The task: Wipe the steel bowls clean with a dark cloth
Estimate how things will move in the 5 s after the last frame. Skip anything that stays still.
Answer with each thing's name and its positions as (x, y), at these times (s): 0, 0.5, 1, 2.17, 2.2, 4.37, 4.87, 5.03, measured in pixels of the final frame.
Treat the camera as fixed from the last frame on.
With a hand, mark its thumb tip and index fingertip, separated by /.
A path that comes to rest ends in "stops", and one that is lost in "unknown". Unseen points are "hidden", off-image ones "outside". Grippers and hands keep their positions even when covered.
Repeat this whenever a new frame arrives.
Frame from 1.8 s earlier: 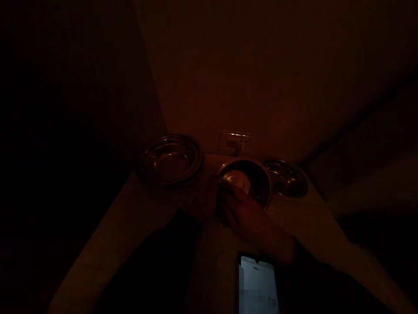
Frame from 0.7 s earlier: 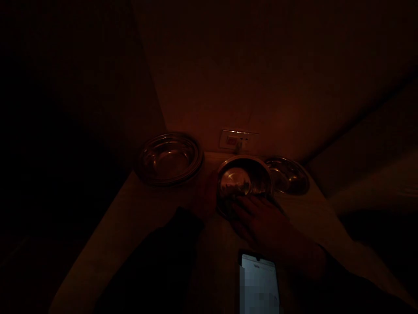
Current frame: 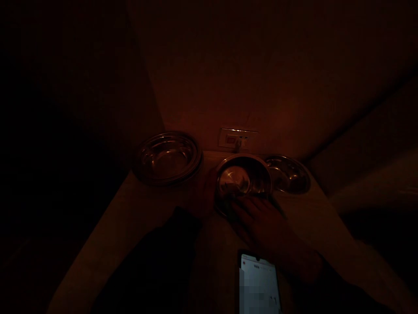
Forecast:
dark cloth: (233, 210) (230, 211) (228, 210) (225, 206) (225, 206) (230, 209) (227, 207) (226, 207)
left hand: (213, 170)/(225, 168) (214, 171)/(224, 170) (219, 175)/(228, 167) (218, 186)/(222, 173) (218, 185)/(222, 173) unknown
right hand: (234, 222)/(230, 203) (236, 223)/(228, 205) (236, 221)/(230, 202) (224, 217)/(220, 197) (223, 216)/(219, 196) (235, 221)/(227, 205) (230, 220)/(225, 203) (227, 221)/(222, 202)

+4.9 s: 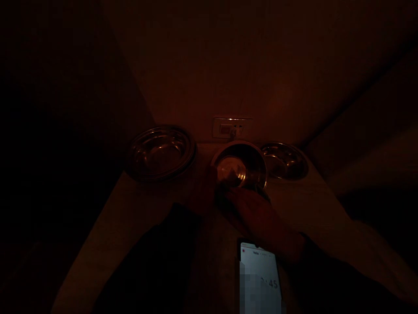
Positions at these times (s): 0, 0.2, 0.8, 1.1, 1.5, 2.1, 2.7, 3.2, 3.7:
dark cloth: (223, 198) (222, 198) (221, 198) (230, 202) (221, 195) (222, 194) (223, 193) (218, 182) (231, 192)
right hand: (228, 211)/(221, 194) (224, 212)/(219, 193) (225, 213)/(217, 193) (233, 212)/(226, 200) (223, 202)/(216, 188) (225, 197)/(221, 192) (227, 200)/(225, 199) (217, 177)/(215, 174) (236, 201)/(235, 198)

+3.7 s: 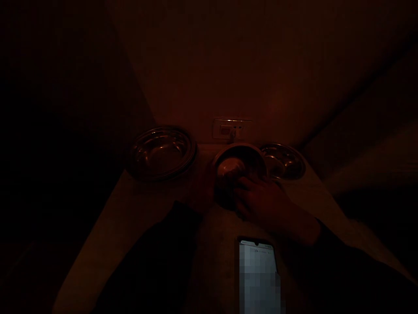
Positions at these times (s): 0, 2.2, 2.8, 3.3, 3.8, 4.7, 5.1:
dark cloth: (231, 191) (227, 199) (225, 198) (230, 198) (224, 194) (229, 197) (227, 198)
right hand: (236, 200)/(236, 197) (230, 209)/(224, 192) (225, 209)/(223, 191) (233, 206)/(229, 196) (225, 202)/(222, 192) (232, 202)/(230, 197) (228, 205)/(226, 196)

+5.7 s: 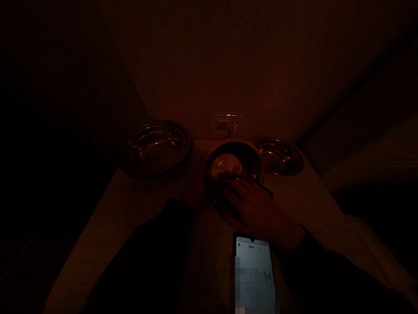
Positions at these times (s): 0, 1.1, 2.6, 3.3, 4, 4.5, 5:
dark cloth: (223, 195) (216, 188) (217, 189) (218, 191) (225, 194) (226, 195) (219, 189)
left hand: (203, 158)/(214, 159) (210, 171)/(212, 158) (209, 171)/(208, 160) unknown
right hand: (222, 211)/(220, 190) (220, 202)/(214, 183) (214, 204)/(214, 184) (216, 206)/(217, 188) (221, 207)/(223, 194) (224, 209)/(222, 192) (215, 202)/(217, 185)

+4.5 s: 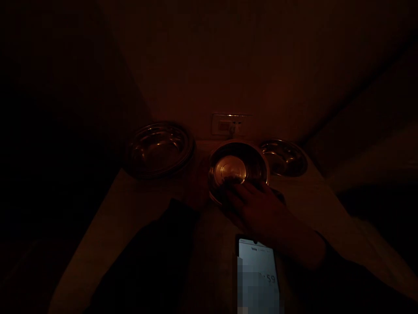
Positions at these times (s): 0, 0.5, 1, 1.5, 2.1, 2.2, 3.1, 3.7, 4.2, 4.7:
dark cloth: (228, 196) (221, 190) (219, 191) (227, 195) (224, 193) (229, 196) (221, 193) stops
left hand: (205, 161)/(211, 163) (205, 162)/(211, 154) (208, 166)/(213, 161) (206, 161)/(213, 159) (210, 164)/(213, 160) (207, 162)/(210, 159) (207, 164)/(214, 159) (210, 165)/(219, 164) (210, 166)/(215, 159) (208, 166)/(214, 158)
right hand: (226, 210)/(224, 193) (217, 203)/(219, 186) (217, 205)/(218, 186) (231, 209)/(223, 195) (223, 206)/(219, 191) (233, 208)/(225, 196) (222, 209)/(217, 188) stops

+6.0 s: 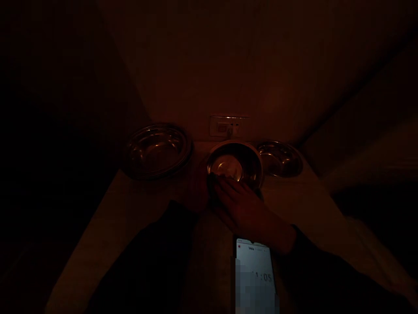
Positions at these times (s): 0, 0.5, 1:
dark cloth: (214, 189) (222, 196) (216, 193)
left hand: (210, 174)/(209, 160) (205, 165)/(213, 160) (202, 165)/(211, 159)
right hand: (215, 207)/(211, 184) (226, 210)/(220, 194) (218, 208)/(214, 187)

